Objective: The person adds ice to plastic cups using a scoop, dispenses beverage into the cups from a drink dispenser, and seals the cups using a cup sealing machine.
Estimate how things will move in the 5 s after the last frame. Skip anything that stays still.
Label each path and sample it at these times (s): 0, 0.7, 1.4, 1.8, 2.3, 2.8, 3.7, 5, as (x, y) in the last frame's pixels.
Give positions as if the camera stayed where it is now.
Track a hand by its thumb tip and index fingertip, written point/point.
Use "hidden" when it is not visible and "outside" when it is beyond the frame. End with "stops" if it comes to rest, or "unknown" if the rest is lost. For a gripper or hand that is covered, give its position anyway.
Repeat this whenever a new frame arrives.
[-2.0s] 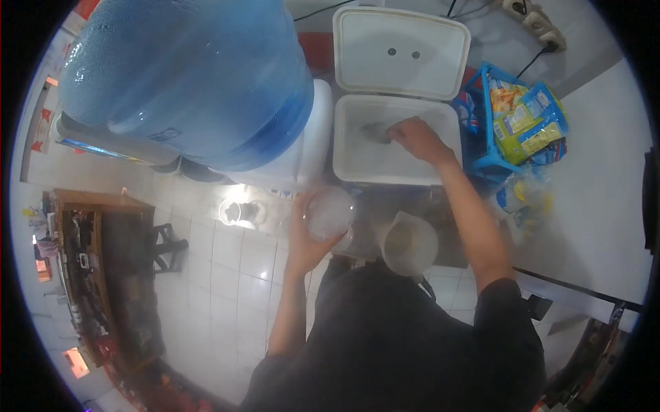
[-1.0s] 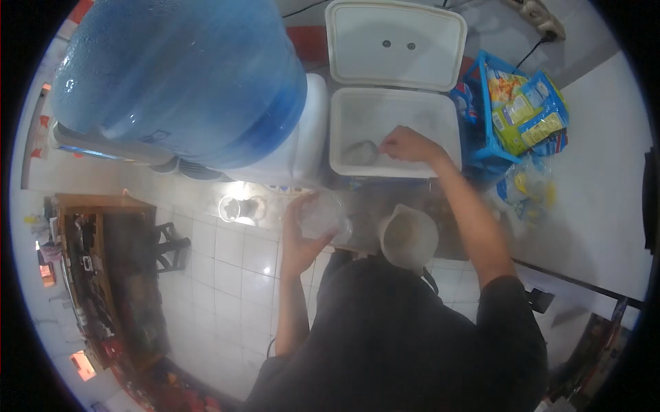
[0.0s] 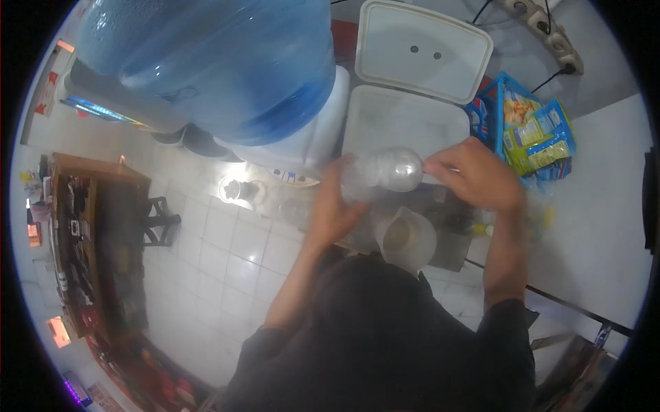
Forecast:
metal ice scoop: (398, 170) (377, 172) (414, 136) (426, 128) (389, 128) (374, 133) (379, 146) (364, 172)
clear plastic cup: (362, 179) (329, 182) (248, 203) (260, 193) stops
clear plastic cup: (233, 188) (233, 188) (233, 188) (233, 188) (233, 190) (214, 197) (289, 209) (329, 181)
left hand: (369, 200)/(348, 156) (346, 201)/(314, 160) (265, 209)/(235, 196) (268, 228)/(243, 212) (244, 193)/(222, 186) (225, 197)/(201, 193) (305, 221)/(275, 186) (348, 203)/(316, 159)
right hand: (431, 168)/(430, 168) (420, 171)/(417, 169) (443, 149)/(441, 149) (445, 135)/(450, 135) (406, 131)/(408, 138) (397, 136)/(397, 142) (408, 147)/(404, 150) (412, 185)/(408, 173)

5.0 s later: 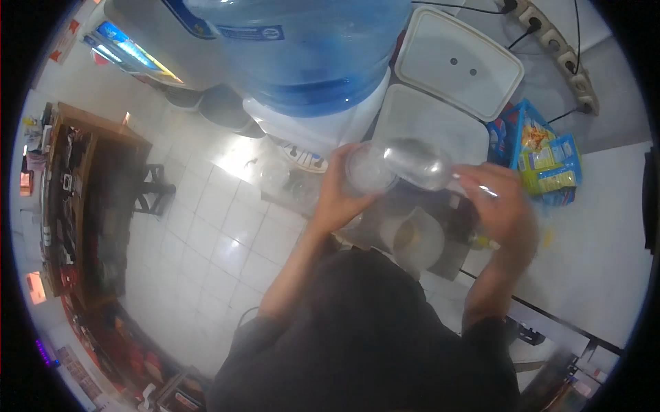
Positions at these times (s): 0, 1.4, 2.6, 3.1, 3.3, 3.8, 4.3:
metal ice scoop: (417, 164) (444, 151) (429, 162) (410, 149) (411, 150) (412, 153) (426, 146)
clear plastic cup: (369, 169) (234, 157) (247, 154) stops
clear plastic cup: (303, 190) (303, 190) (309, 192) (309, 194) (310, 193) (334, 188) (368, 182)
left hand: (380, 194)/(357, 146) (248, 163)/(226, 145) (320, 205)/(301, 185) (318, 210)/(295, 184) (324, 206)/(299, 180) (349, 208)/(322, 171) (373, 203)/(352, 160)
right hand: (461, 184)/(457, 172) (465, 158)/(467, 160) (441, 163)/(444, 167) (430, 152)/(428, 150) (431, 154)/(427, 158) (433, 156)/(428, 160) (453, 152)/(444, 152)

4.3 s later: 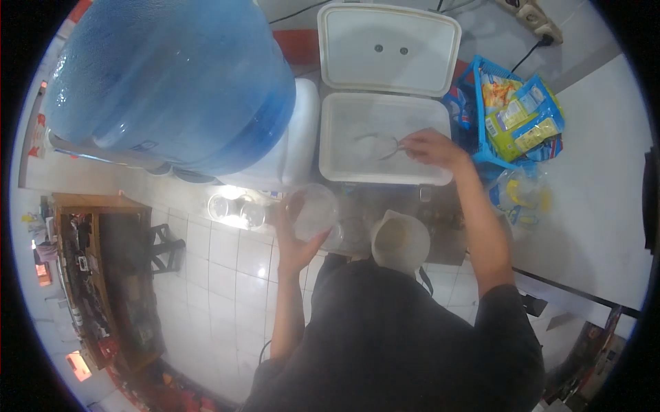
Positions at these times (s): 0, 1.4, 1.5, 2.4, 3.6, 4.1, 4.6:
metal ice scoop: (376, 146) (356, 159) (359, 157) (370, 175) (382, 137) (402, 151) (420, 135)
clear plastic cup: (312, 210) (295, 218) (297, 216) (350, 183) (301, 200) (290, 230) (285, 222)
left hand: (327, 227)/(293, 193) (309, 233)/(276, 202) (310, 231)/(277, 199) (367, 203)/(338, 161) (323, 217)/(285, 175) (303, 237)/(277, 222) (317, 264)/(292, 247)
right hand: (405, 144)/(398, 145) (378, 157)/(377, 159) (383, 155)/(379, 157) (400, 166)/(403, 160) (430, 147)/(426, 147) (425, 150)/(431, 151) (438, 131)/(444, 130)

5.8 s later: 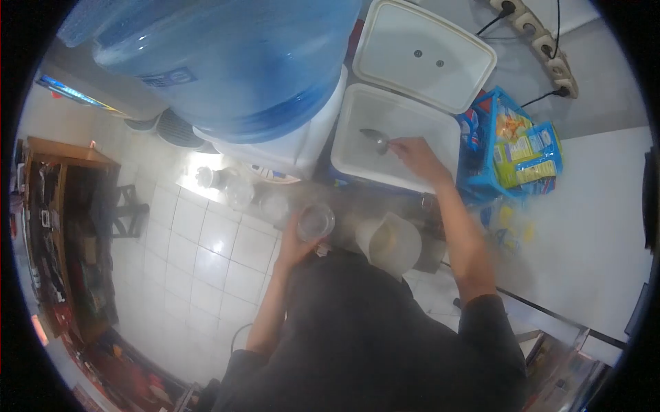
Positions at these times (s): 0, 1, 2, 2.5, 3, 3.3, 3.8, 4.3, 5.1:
metal ice scoop: (375, 139) (365, 154) (385, 142) (423, 121) (432, 128) (438, 116) (359, 149) (361, 130) (424, 154)
clear plastic cup: (316, 221) (298, 221) (337, 204) (385, 141) (394, 144) (366, 154) (341, 170) (330, 203) (368, 186)
left hand: (324, 237)/(308, 209) (313, 235)/(293, 205) (351, 229)/(332, 179) (390, 163)/(376, 117) (408, 163)/(394, 120) (385, 169)/(368, 128) (367, 194)/(341, 143) (360, 227)/(329, 178) (394, 205)/(372, 157)
right hand: (393, 148)/(391, 144) (390, 153)/(383, 149) (416, 144)/(406, 143) (466, 111)/(454, 119) (472, 128)/(476, 128) (477, 124)/(476, 127) (387, 149)/(386, 149) (381, 141)/(383, 144) (479, 159)/(470, 162)

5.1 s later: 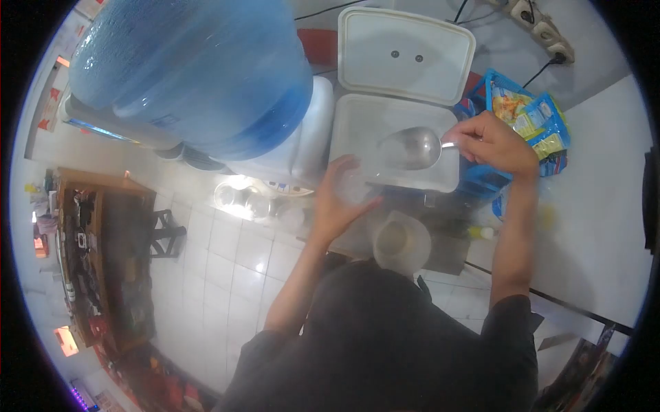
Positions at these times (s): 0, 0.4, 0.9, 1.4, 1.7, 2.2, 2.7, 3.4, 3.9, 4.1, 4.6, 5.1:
metal ice scoop: (410, 148) (411, 167) (417, 138) (374, 153) (374, 153) hidden hidden hidden hidden hidden hidden hidden
clear plastic cup: (356, 185) (375, 182) (366, 195) (269, 286) (229, 299) (187, 277) (136, 211) (149, 136) (149, 136) (147, 137) (135, 139) (136, 139)
blue and white cooler lid: (406, 56) (406, 56) (406, 56) (401, 53) (384, 120) (351, 179) (351, 179) hidden hidden hidden hidden hidden
left hand: (381, 200)/(352, 158) (400, 202)/(372, 156) (390, 215)/(358, 167) (300, 286)/(258, 269) (249, 291)/(217, 287) (195, 290)/(169, 267) (152, 270)/(144, 252) (166, 254)/(169, 255) (135, 196)/(137, 196) (151, 202)/(154, 199) (143, 220)/(146, 218) (150, 213)/(153, 211)
right hand: (453, 140)/(447, 146) (460, 166)/(459, 164) (461, 143)/(455, 148) (398, 24)/(405, 13) (394, 146)/(407, 128) (211, 290)/(195, 262) (136, 225)/(136, 199) (141, 137)/(152, 128) (144, 136)/(151, 128) (142, 136)/(150, 127) (130, 138)/(137, 127) (132, 137)/(137, 129)

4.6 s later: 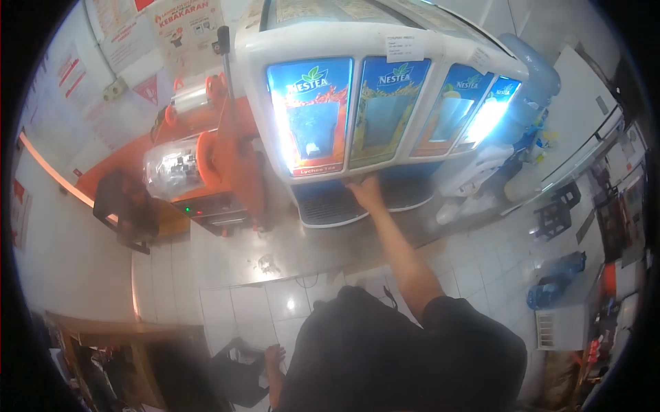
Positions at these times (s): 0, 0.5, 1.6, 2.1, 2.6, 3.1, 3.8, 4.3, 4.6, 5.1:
clear plastic cup: (358, 180) (359, 180) (361, 179) (359, 180) (360, 179) (358, 184) (330, 241) (349, 209) (368, 179) (356, 198)
left hand: (280, 344)/(279, 341) (293, 328)/(292, 325) (291, 337)/(289, 335) (288, 340)/(287, 337) (286, 340)/(284, 338) (285, 342)/(285, 341) (286, 349)/(284, 347) (291, 346)/(290, 344) (289, 339)/(289, 338) (293, 347)/(291, 346)
right hand: (342, 182)/(355, 164) (344, 181)/(351, 168) (342, 181)/(352, 165) (342, 183)/(352, 168) (342, 181)/(354, 165) (344, 190)/(361, 170) (322, 253)/(334, 231) (335, 225)/(352, 203) (349, 183)/(362, 168) (347, 210)/(363, 188)

